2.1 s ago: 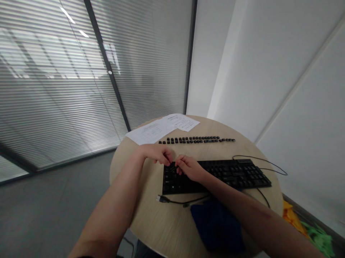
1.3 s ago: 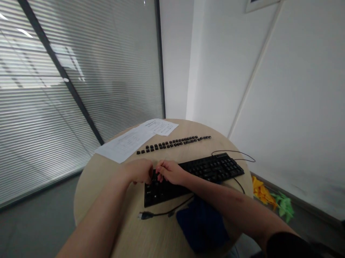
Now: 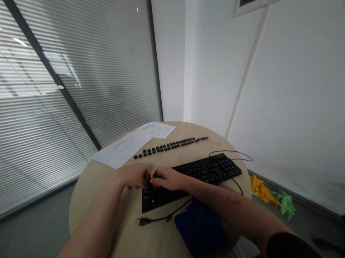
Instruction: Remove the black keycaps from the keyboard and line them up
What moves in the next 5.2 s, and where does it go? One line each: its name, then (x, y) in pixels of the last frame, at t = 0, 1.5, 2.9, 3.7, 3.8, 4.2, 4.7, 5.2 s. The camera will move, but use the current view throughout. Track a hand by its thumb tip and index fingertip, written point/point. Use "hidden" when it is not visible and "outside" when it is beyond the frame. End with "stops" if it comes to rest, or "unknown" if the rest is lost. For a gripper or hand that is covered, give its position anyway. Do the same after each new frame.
left hand: (143, 188)/(146, 188) (146, 186)/(143, 188) (139, 169)/(140, 168) (137, 166)/(139, 163) (137, 166)/(139, 162) (126, 163)/(126, 159) (135, 167)/(136, 162) (136, 166)/(138, 163)
right hand: (149, 183)/(151, 181) (152, 174)/(154, 175) (155, 164)/(159, 168) (155, 166)/(159, 170) stops

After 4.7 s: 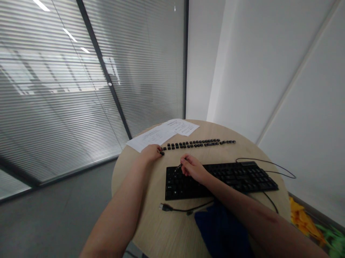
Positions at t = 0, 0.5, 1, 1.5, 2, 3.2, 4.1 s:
left hand: (160, 156)/(161, 152) (160, 155)/(162, 153) (161, 153)/(161, 151) (179, 160)/(178, 163) (181, 163)/(182, 165) (181, 165)/(181, 166) (181, 166)/(181, 165)
right hand: (179, 159)/(182, 163) (179, 159)/(182, 163) (179, 160)/(182, 164) (178, 160)/(181, 164) (177, 163)/(179, 165) (176, 165)/(179, 167) (176, 166)/(178, 168)

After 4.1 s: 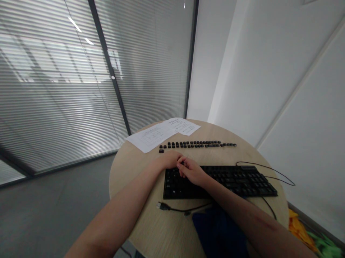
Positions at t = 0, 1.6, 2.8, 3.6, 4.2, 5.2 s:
right hand: (176, 165)/(178, 167) (182, 157)/(182, 164) (180, 159)/(182, 166) (180, 159)/(181, 166) stops

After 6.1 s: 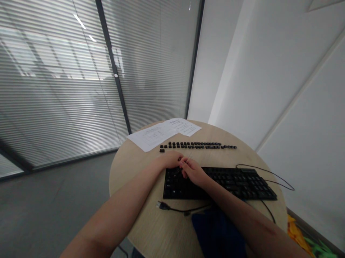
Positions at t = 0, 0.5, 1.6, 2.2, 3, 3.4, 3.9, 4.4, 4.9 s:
thin metal keycap puller: (181, 170) (180, 170) (180, 170) (180, 171) (180, 170) (180, 172) (178, 168) (183, 163) (183, 163)
right hand: (180, 162)/(181, 168) (180, 162)/(181, 168) (179, 162)/(181, 167) (180, 161)/(182, 167) (181, 160)/(182, 167) (179, 164)/(180, 170) (176, 169)/(179, 173) (184, 158)/(184, 164) (186, 156)/(185, 162)

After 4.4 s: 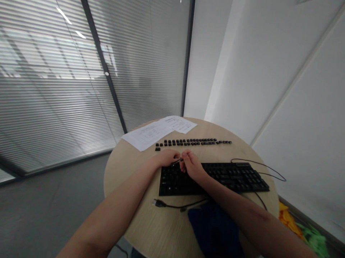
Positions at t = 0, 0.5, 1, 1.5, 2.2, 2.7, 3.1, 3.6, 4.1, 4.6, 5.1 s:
small black keycap: hidden hidden (176, 159) (176, 158) (176, 159) (176, 160) (175, 158) (175, 157) (175, 157) (174, 157) (172, 152)
right hand: (179, 155)/(179, 161) (180, 154)/(180, 159) (184, 150)/(184, 156) (184, 150)/(184, 156) (183, 151)/(183, 157) (179, 154)/(179, 158) (176, 157)/(177, 161) (179, 154)/(179, 159) stops

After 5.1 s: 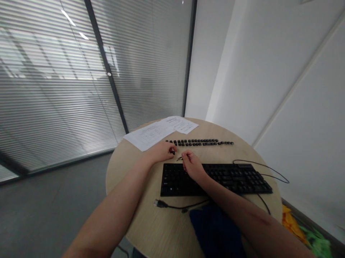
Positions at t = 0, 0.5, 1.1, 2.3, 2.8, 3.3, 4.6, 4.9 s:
left hand: (171, 155)/(175, 153) (175, 156)/(178, 154) (176, 158)/(178, 157) stops
right hand: (182, 154)/(182, 159) (181, 154)/(181, 159) (181, 155)/(180, 159) (178, 159)/(178, 163) stops

